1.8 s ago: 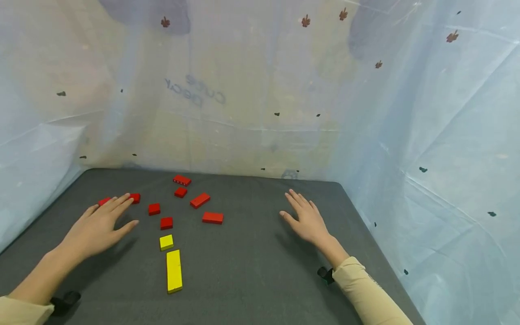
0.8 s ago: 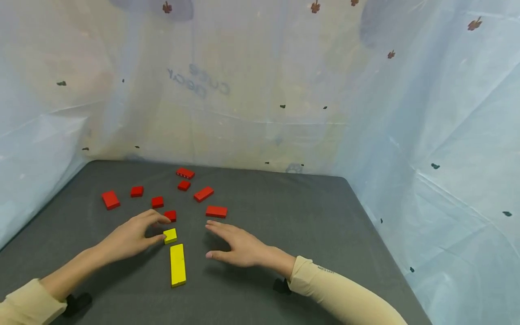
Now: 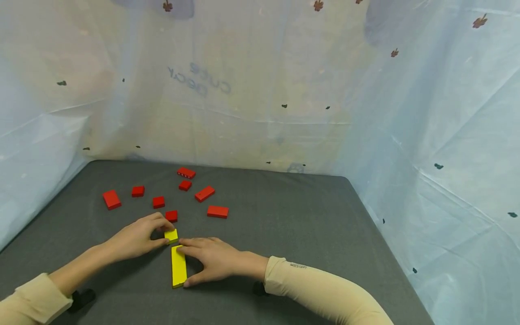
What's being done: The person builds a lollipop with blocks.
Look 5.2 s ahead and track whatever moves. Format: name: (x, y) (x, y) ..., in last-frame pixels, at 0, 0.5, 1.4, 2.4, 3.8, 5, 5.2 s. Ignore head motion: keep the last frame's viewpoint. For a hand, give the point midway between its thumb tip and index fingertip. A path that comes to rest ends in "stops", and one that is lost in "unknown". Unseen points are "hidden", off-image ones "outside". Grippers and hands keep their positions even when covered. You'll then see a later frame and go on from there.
long yellow block: (179, 266) (180, 267) (219, 249) (248, 256) stops
small yellow square block: (171, 236) (173, 236) (213, 215) (247, 221) (248, 231) stops
left hand: (167, 240) (168, 240) (208, 217) (243, 223) (243, 233) (219, 212) (214, 214)
right hand: (175, 268) (176, 270) (215, 252) (245, 258) (245, 262) (246, 248) (245, 250)

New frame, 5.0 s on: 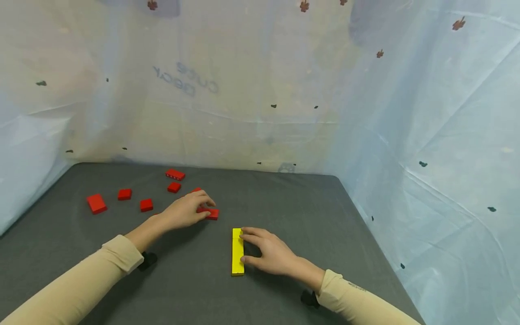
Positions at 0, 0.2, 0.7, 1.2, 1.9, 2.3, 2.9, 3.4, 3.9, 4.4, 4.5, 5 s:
red rectangular block: (210, 214) (209, 213) (210, 214) (214, 214) (236, 217) (239, 221) stops
left hand: (209, 213) (203, 215) (203, 216) (206, 216) (228, 219) (232, 224) (231, 227) (231, 228) (224, 219) (188, 212) (180, 213) (157, 221)

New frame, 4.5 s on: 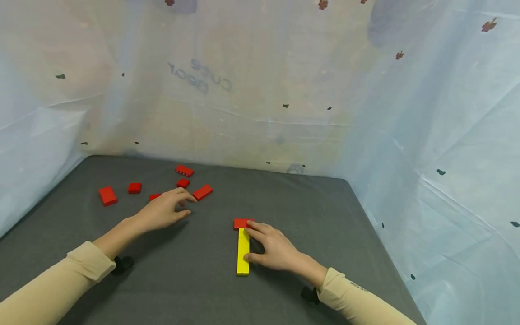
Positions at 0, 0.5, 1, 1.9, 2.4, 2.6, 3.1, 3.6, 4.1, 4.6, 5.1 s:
small red square block: (168, 215) (168, 215) (168, 214) (193, 206) (221, 201) (231, 203) (240, 210) (240, 214) stops
left hand: (188, 210) (166, 217) (165, 218) (189, 209) (218, 204) (228, 206) (239, 213) (238, 214) (238, 214) (238, 215) (235, 212)

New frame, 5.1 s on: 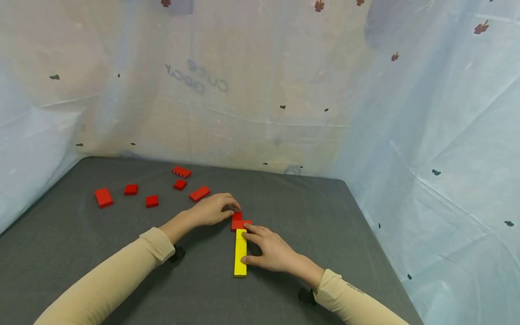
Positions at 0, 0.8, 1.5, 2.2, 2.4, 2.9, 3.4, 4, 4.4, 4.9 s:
small red square block: (180, 184) (180, 184) (181, 185) (181, 187) (181, 187) (195, 185) (222, 195) (245, 208) (249, 215) (248, 217)
left hand: (232, 213) (172, 182) (174, 185) (175, 187) (175, 186) (188, 186) (215, 197) (238, 211) (243, 216) (242, 218)

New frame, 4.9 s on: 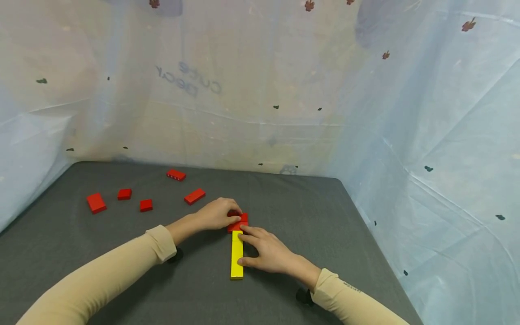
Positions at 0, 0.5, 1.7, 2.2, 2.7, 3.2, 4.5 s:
left hand: (237, 219) (239, 216) (230, 204) (198, 189) (189, 195) stops

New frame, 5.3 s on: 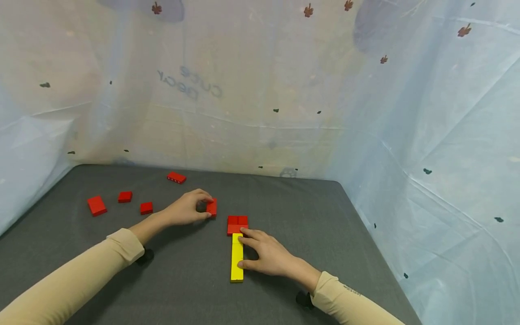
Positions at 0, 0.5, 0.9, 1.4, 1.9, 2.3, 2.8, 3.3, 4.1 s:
red rectangular block: (211, 208) (219, 213) (221, 216) stops
left hand: (208, 210) (215, 216) (218, 219) (219, 220) (220, 220) (219, 220) (192, 198) (174, 181) (174, 178)

